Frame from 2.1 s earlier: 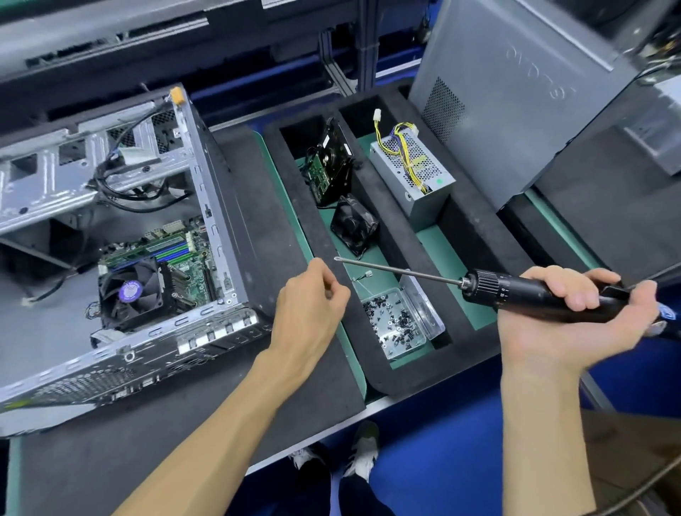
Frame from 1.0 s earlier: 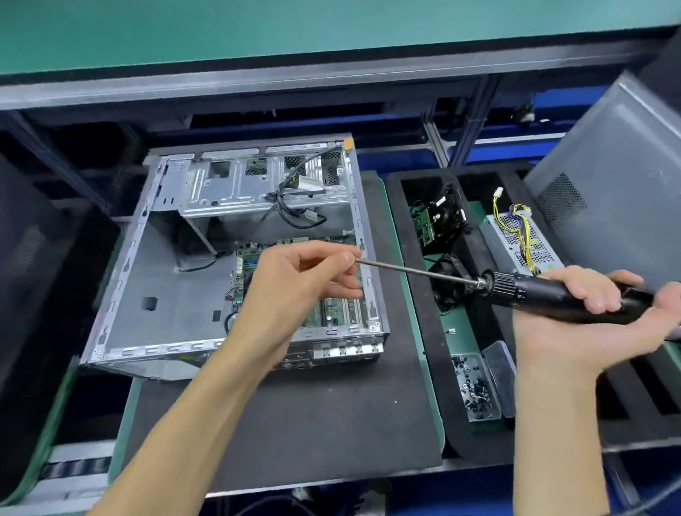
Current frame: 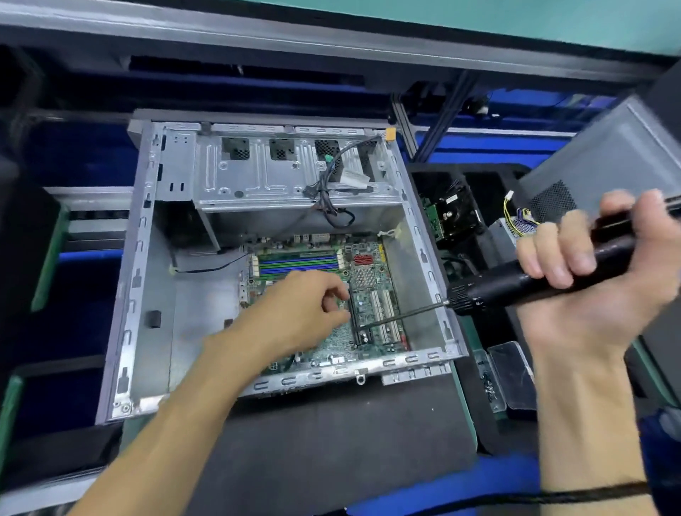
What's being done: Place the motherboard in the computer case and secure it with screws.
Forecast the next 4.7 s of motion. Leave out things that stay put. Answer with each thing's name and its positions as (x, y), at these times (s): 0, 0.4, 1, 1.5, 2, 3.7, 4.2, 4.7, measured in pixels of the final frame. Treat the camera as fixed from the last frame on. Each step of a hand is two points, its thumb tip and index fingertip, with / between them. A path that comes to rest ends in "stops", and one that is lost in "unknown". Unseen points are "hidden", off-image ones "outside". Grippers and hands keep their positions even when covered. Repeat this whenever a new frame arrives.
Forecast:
black electric screwdriver: hidden (506, 257) (474, 254) (460, 256) (449, 251) hidden (607, 217) (600, 223)
small screw: hidden (361, 324) (347, 328) (341, 332) (340, 329) hidden (379, 306) (427, 316)

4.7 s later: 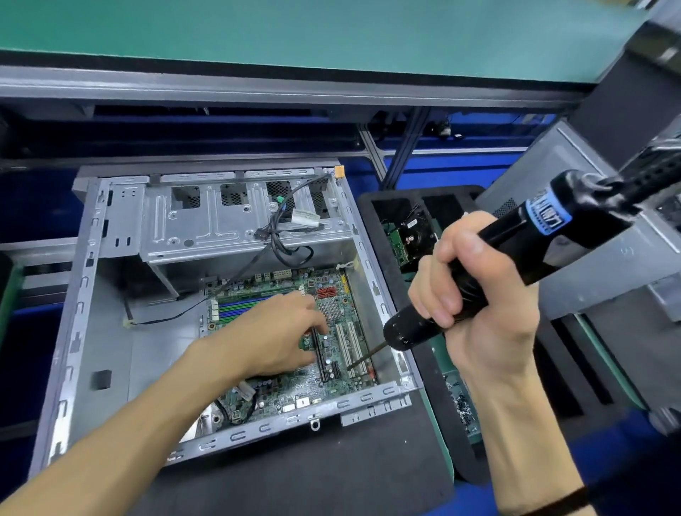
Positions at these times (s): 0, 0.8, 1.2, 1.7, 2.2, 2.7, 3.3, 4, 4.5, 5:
black electric screwdriver: (495, 268) (433, 277) (416, 284) (408, 286) (405, 286) (399, 289) (397, 291) (388, 290) (382, 291) (376, 292)
small screw: (349, 368) (329, 374) (311, 382) (308, 384) stops
left hand: (326, 355)/(333, 327) (304, 372)/(316, 334) stops
right hand: (447, 242)/(445, 265) (375, 268)/(384, 284) (363, 275)/(370, 288) (358, 279)/(366, 293) (353, 283)/(363, 299) (351, 285)/(357, 300) (349, 286)/(357, 298) (339, 292)/(351, 305) (332, 291)/(344, 304) (329, 289)/(335, 303)

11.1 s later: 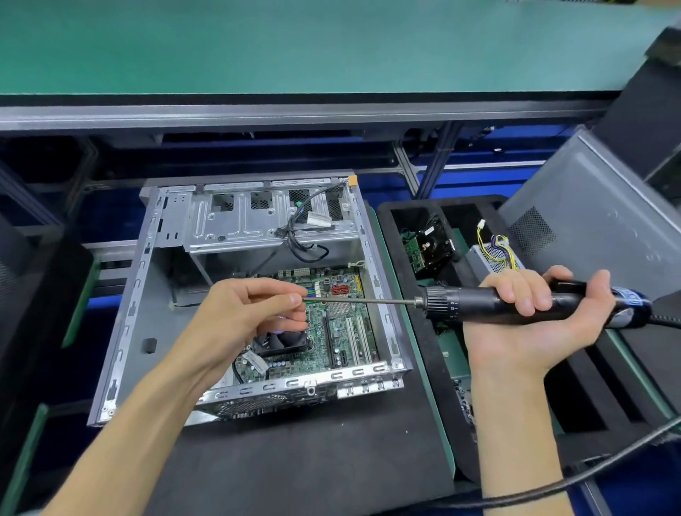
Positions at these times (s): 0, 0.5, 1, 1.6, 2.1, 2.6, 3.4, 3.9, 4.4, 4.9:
black electric screwdriver: (516, 303) (520, 298) (459, 267) (420, 278) (410, 280) (400, 279) (383, 277) (376, 278) (364, 273) (372, 276)
small screw: (304, 299) (322, 310) (321, 333) (314, 342) (312, 344) (310, 344) (300, 344) (300, 346) (295, 344) (289, 349)
left hand: (299, 301)/(305, 295) (287, 282)/(300, 286) (310, 340)/(321, 296) (296, 337)/(307, 289) stops
right hand: (591, 267)/(562, 273) (592, 253)/(559, 264) (450, 232)/(445, 252) (403, 254)/(406, 270) (391, 258)/(395, 276) (380, 256)/(387, 270) (362, 258)/(365, 276) (353, 260)/(360, 276) (338, 258)/(351, 280) (349, 260)/(359, 276)

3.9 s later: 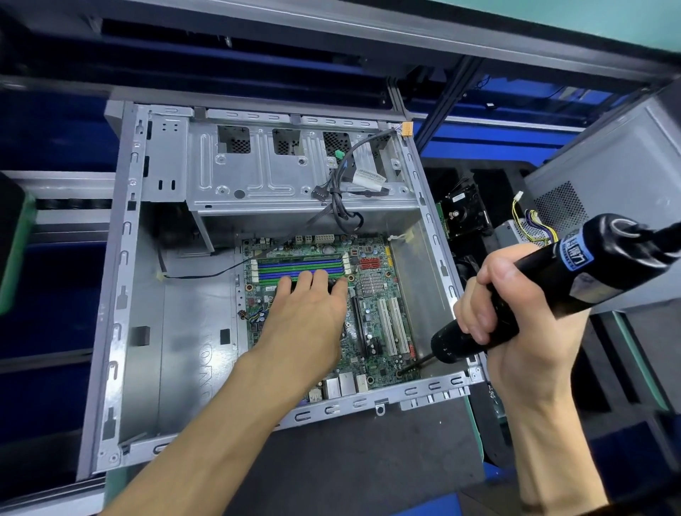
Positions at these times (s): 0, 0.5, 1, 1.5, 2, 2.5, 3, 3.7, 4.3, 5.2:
black electric screwdriver: (527, 294) (512, 287) (523, 291) (547, 280) (518, 289) (504, 286) (503, 286) (560, 283) hidden hidden
small screw: (399, 373) (396, 374) (384, 378) (408, 369) (406, 378) (402, 375) (403, 374) (401, 368) hidden hidden
right hand: (488, 262)/(489, 284) (469, 258)/(479, 289) (489, 264)/(487, 283) (506, 254)/(506, 273) (472, 260)/(475, 281) (457, 259)/(469, 283) (456, 260)/(464, 282) (528, 245)/(519, 271) unknown

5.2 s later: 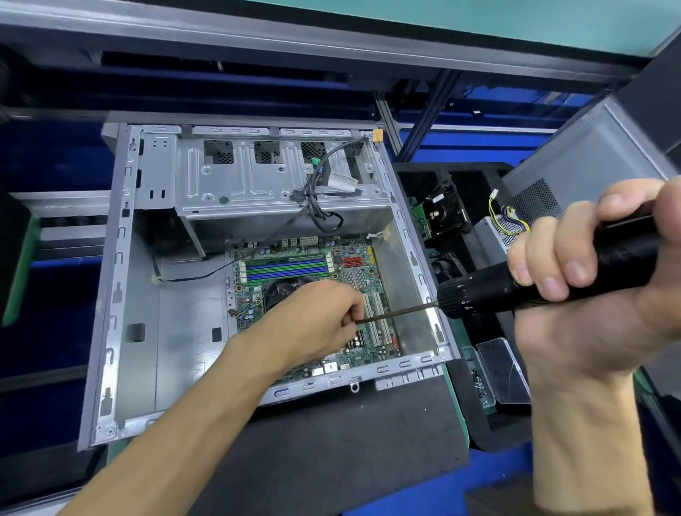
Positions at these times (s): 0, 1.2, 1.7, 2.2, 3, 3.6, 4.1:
black electric screwdriver: hidden (644, 273) (675, 278) (676, 273) (654, 273) (657, 275) (660, 272)
small screw: hidden (375, 298) (384, 301) (388, 297) (382, 312) (378, 314) (378, 316)

